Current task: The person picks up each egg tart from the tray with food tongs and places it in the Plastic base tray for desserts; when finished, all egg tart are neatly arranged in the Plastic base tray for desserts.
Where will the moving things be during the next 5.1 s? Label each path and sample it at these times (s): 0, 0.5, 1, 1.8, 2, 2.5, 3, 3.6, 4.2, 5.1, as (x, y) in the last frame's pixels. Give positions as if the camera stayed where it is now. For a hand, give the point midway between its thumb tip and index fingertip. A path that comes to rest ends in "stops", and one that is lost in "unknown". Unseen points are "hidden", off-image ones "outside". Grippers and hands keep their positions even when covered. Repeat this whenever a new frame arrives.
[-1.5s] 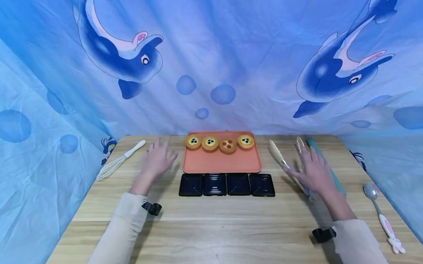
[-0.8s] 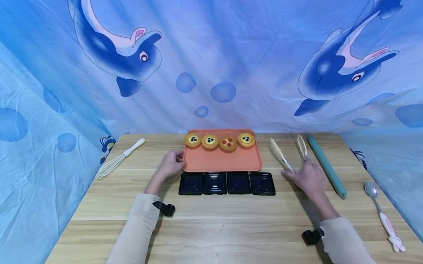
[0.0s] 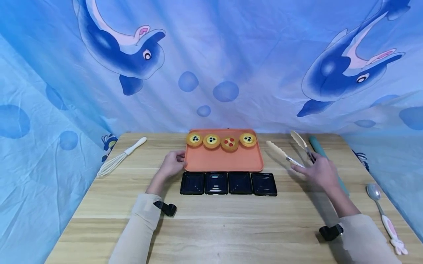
metal tongs with cream tips: (301, 157) (285, 148) (276, 143) (277, 141) (281, 144) (300, 163) (298, 179) (299, 180) (289, 158) (256, 145)
egg tart with dark berries: (248, 139) (248, 139) (248, 139) (249, 137) (252, 141) (265, 162) (265, 179) stops
right hand: (300, 159) (284, 149) (274, 143) (277, 141) (281, 144) (302, 165) (300, 180) (300, 181) (290, 158) (254, 146)

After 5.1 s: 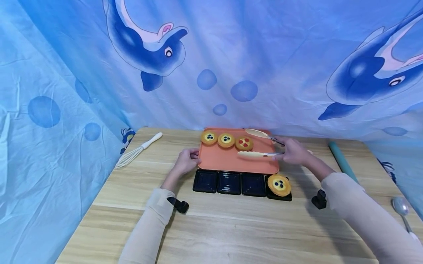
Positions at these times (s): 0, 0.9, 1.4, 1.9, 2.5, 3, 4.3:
metal tongs with cream tips: (272, 147) (270, 145) (277, 153) (293, 168) (285, 177) (283, 178) (276, 156)
egg tart with red berries: (244, 144) (245, 142) (249, 151) (259, 166) (256, 177) (254, 179) (253, 181)
right hand: (270, 147) (269, 146) (278, 154) (294, 170) (288, 179) (286, 180) (277, 157)

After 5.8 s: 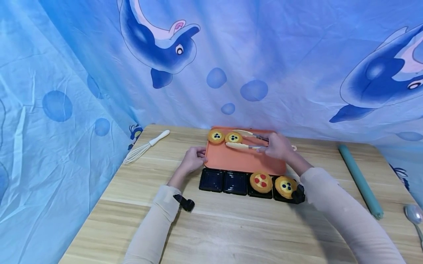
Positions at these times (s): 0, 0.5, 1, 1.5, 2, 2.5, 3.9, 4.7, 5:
metal tongs with cream tips: (255, 142) (257, 145) (262, 162) (266, 173) (264, 177) (265, 174) (238, 138) (239, 139) (241, 144)
egg tart with dark berries: (233, 138) (234, 143) (235, 160) (238, 173) (237, 178) stops
right hand: (253, 143) (256, 146) (262, 164) (265, 175) (264, 179) (266, 176) (235, 138) (238, 140) (240, 145)

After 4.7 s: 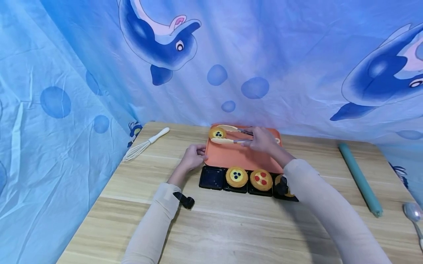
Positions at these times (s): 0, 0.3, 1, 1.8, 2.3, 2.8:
metal tongs with cream tips: (239, 136) (242, 142) (241, 164) (239, 167) (239, 169) (292, 157)
egg tart with dark berries: (217, 134) (218, 140) (212, 167) (212, 173) stops
right hand: (238, 138) (240, 142) (241, 166) (238, 170) (240, 171) (295, 160)

